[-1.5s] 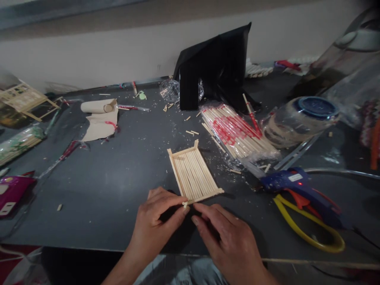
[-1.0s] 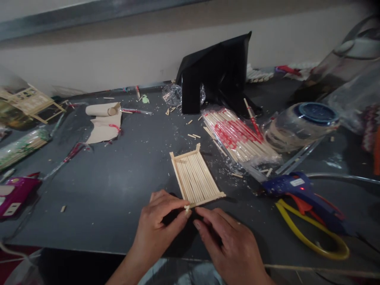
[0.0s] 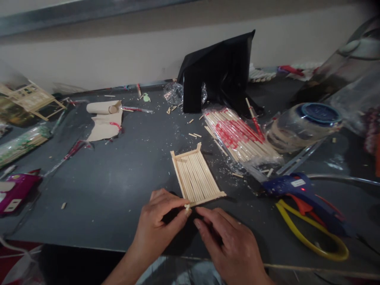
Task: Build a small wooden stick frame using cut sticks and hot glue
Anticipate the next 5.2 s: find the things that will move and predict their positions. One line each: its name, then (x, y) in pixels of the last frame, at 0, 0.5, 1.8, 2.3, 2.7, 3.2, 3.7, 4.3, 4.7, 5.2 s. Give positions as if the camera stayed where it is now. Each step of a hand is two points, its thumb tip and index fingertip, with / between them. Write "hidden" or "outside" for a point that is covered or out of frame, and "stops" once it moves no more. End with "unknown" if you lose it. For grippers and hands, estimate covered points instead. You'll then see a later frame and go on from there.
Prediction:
left hand: (188, 208)/(194, 205) (188, 208)/(194, 205) (187, 209)/(193, 205) (188, 208)/(193, 205) (183, 209)/(191, 202) (172, 210)/(180, 196) (185, 212)/(190, 201) (187, 210)/(192, 206) stops
right hand: (201, 221)/(194, 213) (201, 221)/(194, 213) (201, 221)/(194, 212) (200, 221)/(194, 212) (201, 221)/(195, 212) (203, 218)/(196, 208) (194, 212)/(186, 205) (194, 210)/(186, 213) stops

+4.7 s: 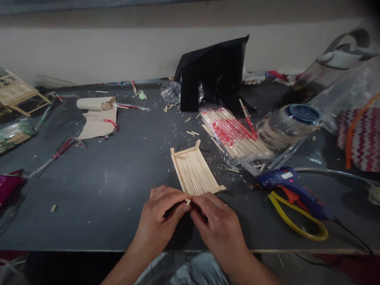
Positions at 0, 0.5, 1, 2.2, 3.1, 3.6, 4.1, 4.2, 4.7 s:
left hand: (189, 204)/(193, 200) (189, 204)/(194, 200) (188, 205)/(193, 199) (188, 204)/(193, 199) (169, 191)/(173, 186) (171, 171)/(169, 164) (183, 169)/(175, 177) (183, 169)/(175, 178) (173, 177)/(174, 179)
right hand: (195, 205)/(187, 210) (195, 204)/(188, 210) (193, 207)/(186, 201) (193, 206)/(186, 204) (207, 222)/(208, 239) (238, 210)/(233, 190) (220, 198)/(217, 184) (220, 198)/(218, 185) (202, 214)/(198, 215)

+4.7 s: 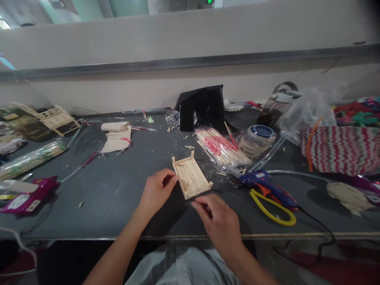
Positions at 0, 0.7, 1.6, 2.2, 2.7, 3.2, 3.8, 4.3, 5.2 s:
blue hot glue gun: (265, 183) (265, 183) (265, 183) (265, 183) (264, 181) (275, 209) (220, 208) stops
left hand: (176, 176)/(176, 180) (188, 198)/(193, 189) stops
right hand: (197, 201)/(195, 203) (191, 201)/(187, 200) (193, 199)/(189, 203) (215, 201)/(212, 196) (263, 186)/(267, 185) (265, 208)/(261, 197) (220, 212)/(219, 203) stops

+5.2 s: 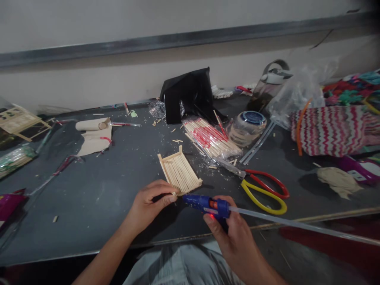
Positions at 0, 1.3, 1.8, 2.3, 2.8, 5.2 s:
blue hot glue gun: (211, 207) (210, 210) (211, 210) (209, 212) (210, 212) (271, 171)
right hand: (210, 213)/(211, 202) (210, 217)/(211, 206) (210, 215)/(210, 205) (208, 218)/(209, 208) (209, 217)/(210, 208) (274, 167)/(287, 173)

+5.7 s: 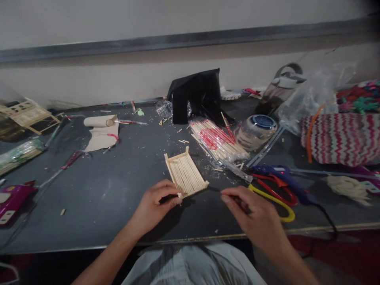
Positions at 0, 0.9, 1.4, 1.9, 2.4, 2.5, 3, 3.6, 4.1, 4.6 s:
wooden stick frame with legs: (186, 174) (185, 176) (184, 178) (180, 157) (175, 160) stops
left hand: (180, 198)/(186, 196) (167, 176)/(165, 167) (171, 170)/(171, 166) (176, 157)/(178, 151) (174, 159)/(174, 153) (175, 160)/(176, 154) (176, 162)/(176, 156) (175, 162)/(176, 155) (172, 162)/(175, 158) (176, 162)/(177, 155)
right hand: (224, 196)/(221, 197) (203, 194)/(202, 178) (203, 180)/(205, 189) (210, 168)/(213, 155) (187, 189)/(188, 179) (187, 189)/(187, 180) (188, 188)/(187, 187) (188, 188)/(186, 189) (188, 189)/(187, 179) (189, 189)/(185, 187)

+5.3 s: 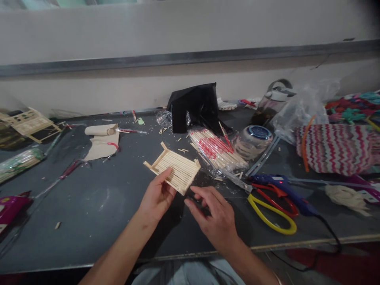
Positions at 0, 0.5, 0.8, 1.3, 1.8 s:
wooden stick frame with legs: (175, 169) (173, 168) (168, 174) (170, 182) (173, 186)
left hand: (172, 170)/(176, 165) (173, 171)/(172, 161) (167, 178)/(158, 162) (168, 185)/(170, 171) (172, 190)/(168, 177)
right hand: (191, 199)/(189, 190) (194, 203)/(193, 207) (217, 213)/(217, 229) (212, 220)/(202, 214) (202, 219)/(202, 231)

